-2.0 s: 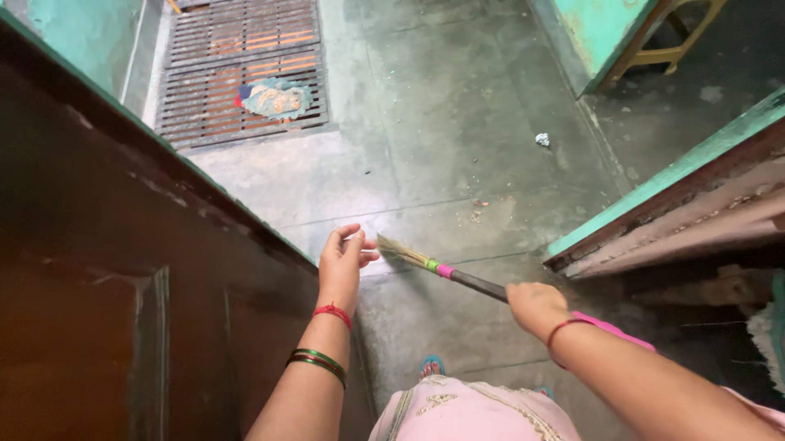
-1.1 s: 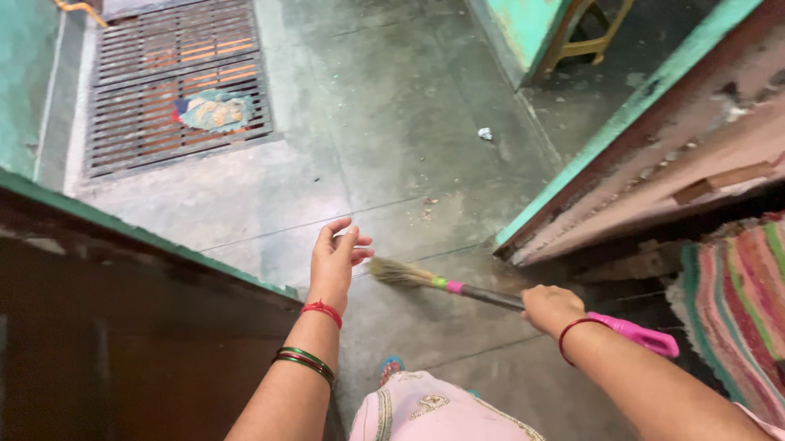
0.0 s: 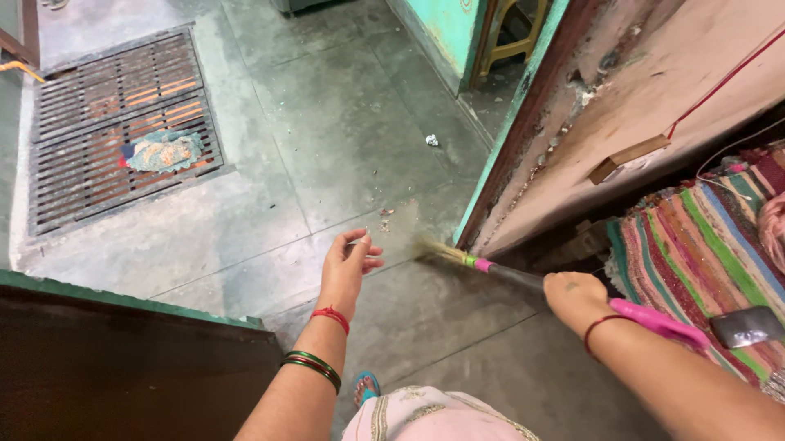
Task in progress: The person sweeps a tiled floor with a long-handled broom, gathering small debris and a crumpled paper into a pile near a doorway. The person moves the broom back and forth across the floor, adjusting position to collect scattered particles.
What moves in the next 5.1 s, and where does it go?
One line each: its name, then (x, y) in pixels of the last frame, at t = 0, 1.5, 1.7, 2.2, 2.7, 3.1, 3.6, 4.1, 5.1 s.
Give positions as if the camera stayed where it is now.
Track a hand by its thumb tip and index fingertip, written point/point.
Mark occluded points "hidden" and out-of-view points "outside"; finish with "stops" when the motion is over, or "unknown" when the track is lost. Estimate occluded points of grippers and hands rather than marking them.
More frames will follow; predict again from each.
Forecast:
grass broom with pink handle: (521, 278) (503, 297) (509, 295) (466, 306) (434, 272) (458, 271) (422, 279) (395, 268) (358, 294)
left hand: (365, 239)/(364, 232) (374, 241)/(374, 235) (357, 239)/(356, 232) (310, 231)/(312, 226) (271, 217)/(276, 213) (282, 200)/(290, 198) (270, 199)/(278, 198) (258, 199)/(267, 198) (233, 205)/(243, 205)
right hand: (555, 283)/(559, 292) (537, 317)/(550, 315) (542, 318)/(552, 314) (521, 322)/(514, 300) (475, 300)/(479, 284) (491, 287)/(493, 271) (457, 291)/(459, 267) (436, 288)/(436, 265) (390, 306)/(395, 291)

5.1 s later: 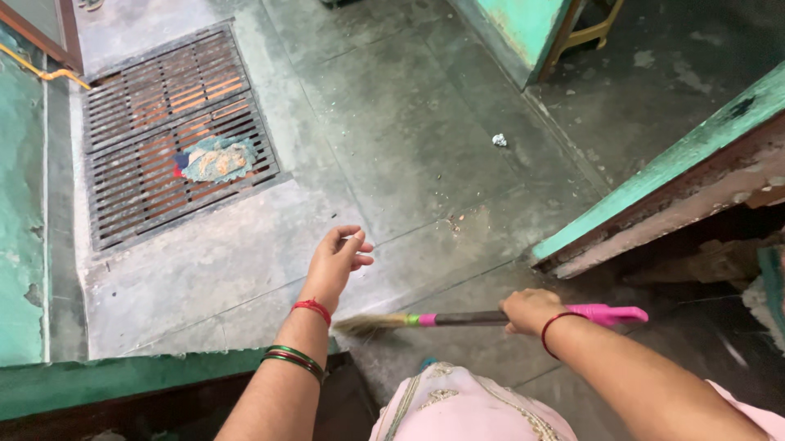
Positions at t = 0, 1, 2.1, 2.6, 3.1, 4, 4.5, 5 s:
grass broom with pink handle: (471, 318) (498, 270) (447, 230) (445, 229) (383, 234) (402, 189) (406, 224) (425, 168)
left hand: (358, 234)/(360, 231) (314, 240)/(318, 237) (288, 237)/(289, 238) (262, 221)/(264, 222) (254, 212)/(256, 214) (269, 220)/(272, 225) (274, 227)/(274, 232) (262, 226)/(264, 231)
right hand: (511, 332)/(511, 315) (533, 290)/(540, 274) (495, 234)/(485, 226) (480, 235)/(481, 223) (426, 229)/(421, 219) (446, 187)/(441, 175) (444, 201)/(434, 197) (457, 176)/(464, 168)

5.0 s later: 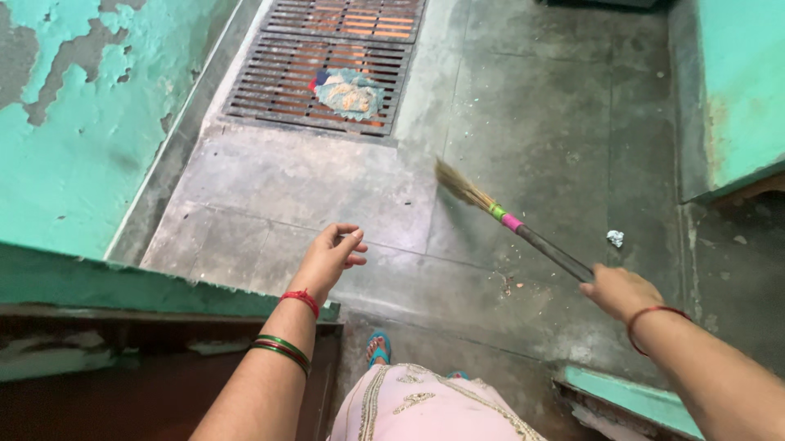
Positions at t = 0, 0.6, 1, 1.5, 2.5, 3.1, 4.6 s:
grass broom with pink handle: (552, 252) (475, 279) (486, 294) (553, 300) (537, 279) (418, 282) (474, 206)
left hand: (359, 233)/(359, 232) (371, 209)/(372, 207) (351, 217)/(353, 218) (412, 228)/(413, 226) (396, 185)/(399, 186) (326, 139)/(330, 143) (351, 127)/(355, 132)
right hand: (582, 286)/(597, 280) (518, 305)/(522, 286) (519, 319)/(529, 308) (595, 340)/(605, 320) (575, 322)/(586, 303) (447, 296)/(459, 287) (489, 248)/(503, 240)

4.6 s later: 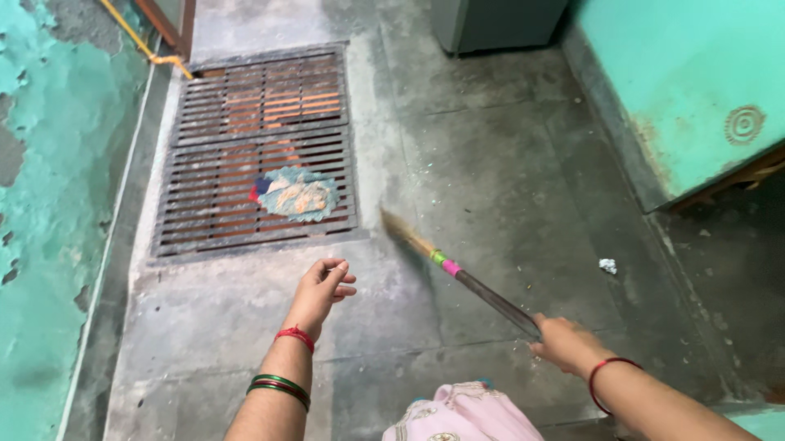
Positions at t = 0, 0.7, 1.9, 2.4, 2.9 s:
grass broom with pink handle: (495, 300) (476, 283) (511, 261) (519, 292) (517, 365)
left hand: (343, 265)/(345, 263) (315, 249)/(316, 250) (418, 188)/(419, 190) (456, 176)/(461, 182) (482, 252)/(486, 260)
right hand: (534, 349)/(540, 330) (527, 317)/(523, 296) (548, 313)/(562, 307) (508, 355)/(514, 372) (485, 376)/(475, 381)

